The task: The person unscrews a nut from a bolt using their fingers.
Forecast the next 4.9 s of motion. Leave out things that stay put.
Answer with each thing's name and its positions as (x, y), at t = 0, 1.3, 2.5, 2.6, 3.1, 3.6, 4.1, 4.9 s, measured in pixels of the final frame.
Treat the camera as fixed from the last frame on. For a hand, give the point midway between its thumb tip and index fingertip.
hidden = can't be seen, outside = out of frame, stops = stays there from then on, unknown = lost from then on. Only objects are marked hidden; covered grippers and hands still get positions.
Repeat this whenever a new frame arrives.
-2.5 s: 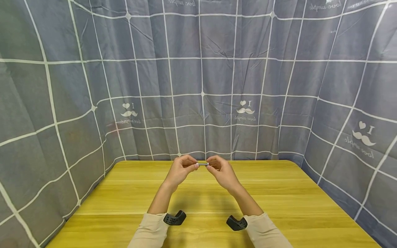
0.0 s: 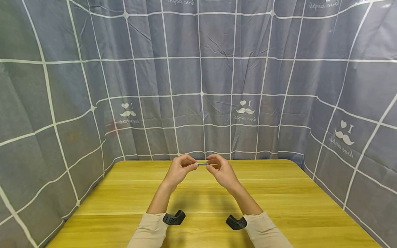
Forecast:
silver metal bolt: (201, 164) (200, 164) (200, 165) (200, 165) (201, 164) (201, 164) (200, 164) (196, 174)
small metal nut: (207, 164) (206, 163) (207, 165) (207, 165) (207, 164) (208, 164) (210, 164) (224, 177)
left hand: (195, 165) (195, 165) (195, 166) (194, 166) (195, 165) (194, 165) (194, 166) (190, 175)
right hand: (204, 163) (203, 165) (204, 164) (204, 164) (203, 165) (204, 165) (206, 164) (221, 178)

